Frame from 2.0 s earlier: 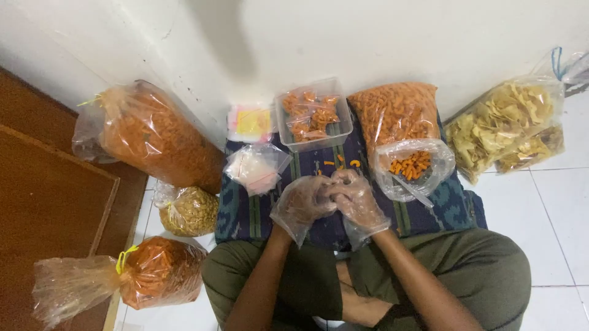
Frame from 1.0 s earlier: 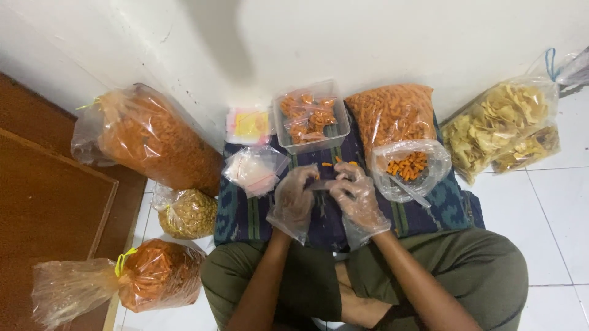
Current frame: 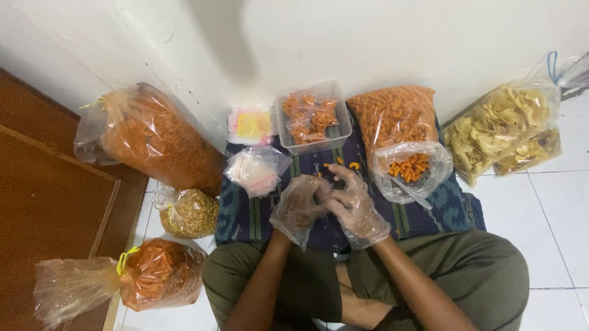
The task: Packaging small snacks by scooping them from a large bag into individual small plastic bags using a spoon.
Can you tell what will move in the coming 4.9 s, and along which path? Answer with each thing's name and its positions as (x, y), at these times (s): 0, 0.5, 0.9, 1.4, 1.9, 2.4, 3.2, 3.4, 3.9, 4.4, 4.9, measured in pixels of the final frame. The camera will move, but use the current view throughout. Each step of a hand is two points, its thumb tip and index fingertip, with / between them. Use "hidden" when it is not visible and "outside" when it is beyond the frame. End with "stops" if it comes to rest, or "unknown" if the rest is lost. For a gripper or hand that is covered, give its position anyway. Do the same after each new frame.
small clear plastic bag: (325, 191) (328, 190) (325, 188) (338, 178) (346, 178) stops
metal spoon: (411, 193) (411, 193) (411, 193) (414, 194) (417, 196) (415, 183) (420, 175) (426, 169) (441, 168) (466, 170) (397, 169)
left hand: (331, 193)/(329, 172) (336, 189)/(328, 170) (340, 191)/(329, 173) (357, 182)/(341, 162) (363, 186)/(344, 162) (362, 188)/(349, 165) (362, 191)/(352, 170) (362, 189)/(353, 165) (362, 187)/(357, 166) (366, 186)/(359, 166) (363, 187)/(353, 164)
right hand: (326, 198)/(326, 203) (325, 194)/(322, 193) (327, 193)/(329, 185) (389, 168)/(386, 159) (409, 177)/(419, 191) (409, 181)/(414, 176) (421, 168)/(424, 175) (434, 167)/(431, 179) (443, 158)/(453, 172) (477, 155)/(468, 170) (404, 182)/(399, 166)

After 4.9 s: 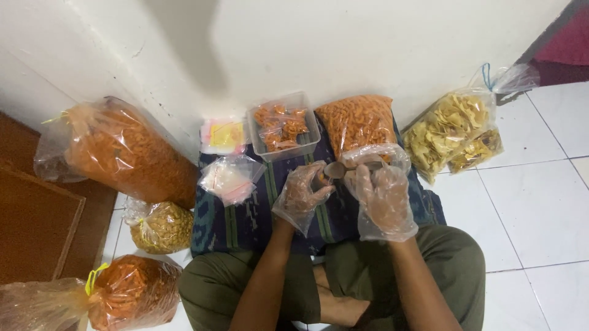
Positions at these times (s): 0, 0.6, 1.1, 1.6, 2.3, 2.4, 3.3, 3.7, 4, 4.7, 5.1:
metal spoon: (361, 167) (392, 171) (386, 168) (401, 167) (360, 168) (363, 167) (385, 168) stops
left hand: (333, 187)/(323, 167) (336, 184)/(326, 167) (336, 183)/(327, 169) (337, 183)/(326, 166) (333, 186)/(324, 167) (333, 186)/(323, 170) (330, 183)/(321, 163) (326, 179)/(319, 153) (324, 176)/(316, 148) (329, 181)/(316, 160) (333, 182)/(318, 159)
right hand: (368, 180)/(362, 164) (401, 175)/(399, 171) (384, 163)/(389, 181) (412, 158)/(409, 163) (374, 166)/(364, 154) (385, 171)/(370, 162) (389, 161)/(388, 169) (386, 161)/(385, 167) (387, 161)/(383, 167) (399, 169)/(395, 163) (382, 173)/(382, 169)

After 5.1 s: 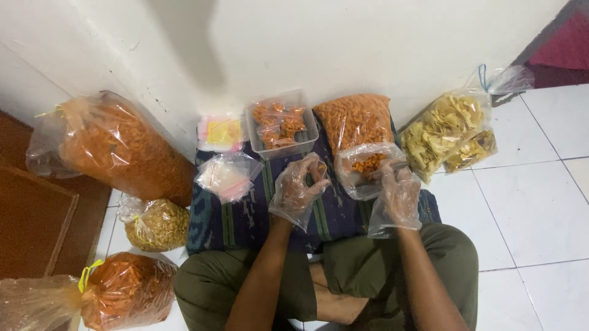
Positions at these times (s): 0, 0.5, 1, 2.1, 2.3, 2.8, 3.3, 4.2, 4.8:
metal spoon: (381, 170) (389, 168) (413, 168) (383, 169) (383, 169) (396, 172) (410, 178) (393, 176) (384, 174)
right hand: (380, 172)/(381, 168) (402, 165)/(397, 167) (428, 157)/(428, 161) (389, 170)/(387, 161) (388, 170)/(389, 169) (410, 172)/(406, 176) (430, 167)/(422, 178) (403, 177)/(404, 172) (384, 153)/(384, 166)

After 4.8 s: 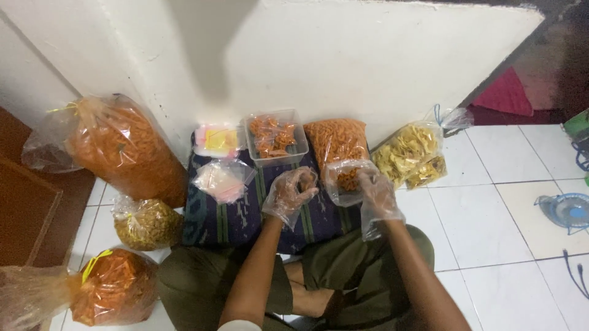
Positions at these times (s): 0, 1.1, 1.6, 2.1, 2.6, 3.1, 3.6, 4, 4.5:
small clear plastic bag: (306, 183) (308, 182) (308, 183) (307, 183) (314, 180) (320, 182) stops
metal spoon: (363, 182) (356, 176) (354, 174) (365, 176) (378, 178) (354, 171) (377, 179) (357, 176) (373, 179)
left hand: (316, 188)/(308, 172) (318, 186)/(308, 171) (319, 187)/(308, 170) (320, 185)/(308, 170) (326, 183)/(315, 166) (332, 184)/(321, 168) (330, 185)/(319, 170) (329, 188)/(317, 172) (334, 189)/(319, 171)
right hand: (364, 165)/(363, 176) (348, 174)/(353, 175) (357, 166)/(363, 182) (376, 166)/(377, 164) (395, 172)/(395, 168) (369, 161)/(365, 153) (395, 170)/(391, 169) (363, 174)/(366, 179) (385, 173)/(389, 173)

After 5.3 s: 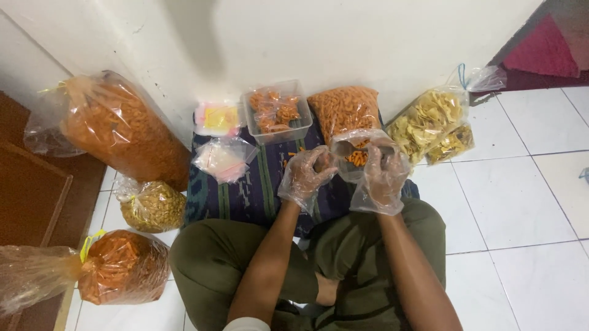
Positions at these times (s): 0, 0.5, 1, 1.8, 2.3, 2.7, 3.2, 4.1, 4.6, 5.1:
metal spoon: (364, 150) (368, 154) (368, 156) (367, 151) (391, 153) (368, 158) (370, 157) (387, 160) (366, 153) (388, 153)
right hand: (381, 150)/(372, 148) (382, 147)/(382, 151) (378, 145)/(374, 150) (383, 145)/(380, 143) (406, 151)/(402, 149) (380, 150)/(382, 150) (386, 148)/(384, 150) (406, 154)/(406, 154) (387, 146)/(384, 144) (401, 152)/(399, 149)

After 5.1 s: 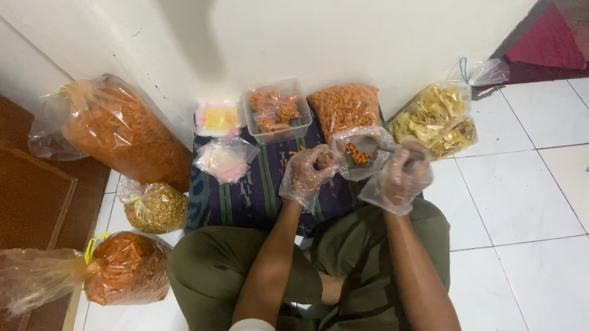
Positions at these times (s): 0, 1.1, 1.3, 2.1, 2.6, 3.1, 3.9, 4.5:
small clear plastic bag: (323, 162) (323, 157) (319, 158) (316, 162) (315, 161) (312, 156) (316, 158) (311, 157)
metal spoon: (388, 150) (380, 153) (387, 155) (381, 150) (364, 153) (377, 156) (350, 150) (396, 147)
left hand: (336, 167)/(328, 150) (341, 160)/(326, 157) (336, 156)/(317, 160) (340, 161)/(318, 156) (333, 165)/(323, 152) (334, 154)/(315, 154) (334, 153)/(314, 161) (327, 157)/(312, 154)
right hand: (401, 148)/(399, 146) (398, 149)/(394, 153) (406, 149)/(404, 149) (395, 150)/(391, 149) (370, 146)/(371, 153) (398, 153)/(397, 154) (366, 144)/(362, 136) (411, 142)/(407, 143)

